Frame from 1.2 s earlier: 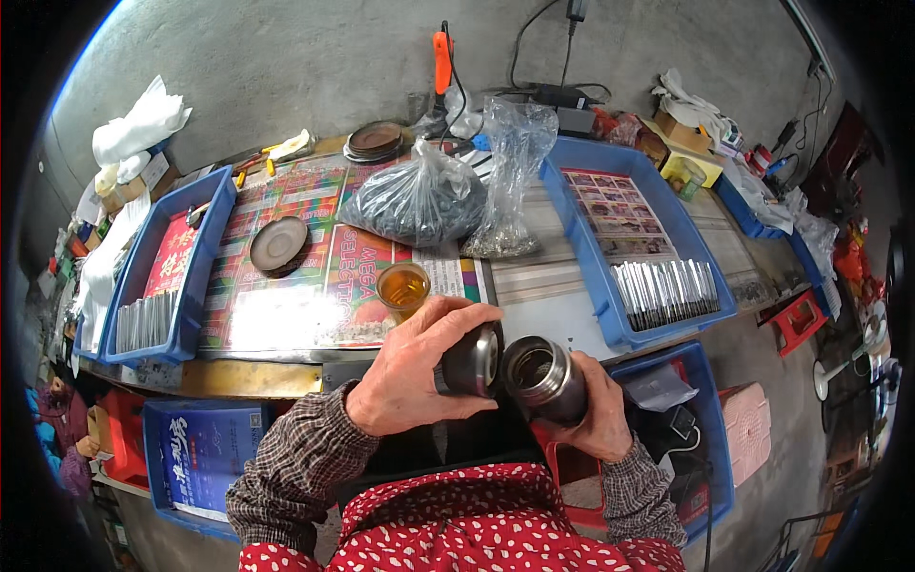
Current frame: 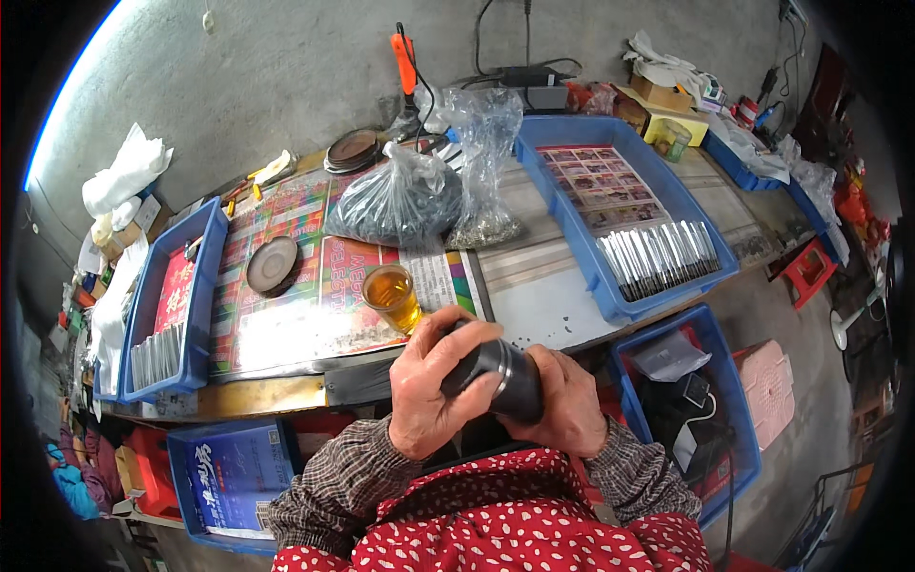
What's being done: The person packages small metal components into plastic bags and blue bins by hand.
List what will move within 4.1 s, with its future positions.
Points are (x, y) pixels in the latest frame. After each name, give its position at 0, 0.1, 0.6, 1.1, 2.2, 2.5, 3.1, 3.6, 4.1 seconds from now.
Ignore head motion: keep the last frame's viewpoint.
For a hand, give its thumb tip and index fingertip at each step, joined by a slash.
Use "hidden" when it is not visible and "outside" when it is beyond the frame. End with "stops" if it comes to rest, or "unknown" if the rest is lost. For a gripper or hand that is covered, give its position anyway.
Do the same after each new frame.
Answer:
black thermos flask body: (520, 389) (531, 416) (522, 410) (509, 417) (286, 335) (259, 215) (299, 139) (298, 138) (330, 133)
black thermos lid: (476, 363) (479, 393) (453, 391) (436, 403) (196, 295) (212, 161) (280, 94) (278, 96) (316, 101)
left hand: (493, 375)/(485, 326) (505, 425)/(513, 373) (482, 436)/(497, 369) (456, 455)/(478, 361) (321, 381)/(280, 295) (271, 216)/(251, 192) (306, 121)/(278, 120) (302, 135)/(275, 129) (219, 232)/(210, 189)
right hand: (511, 408)/(531, 342) (510, 441)/(518, 360) (493, 453)/(479, 357) (484, 457)/(450, 354) (440, 403)/(442, 325) (458, 387)/(456, 353) (487, 364)/(481, 353) (487, 355)/(482, 346) (506, 364)/(510, 337)

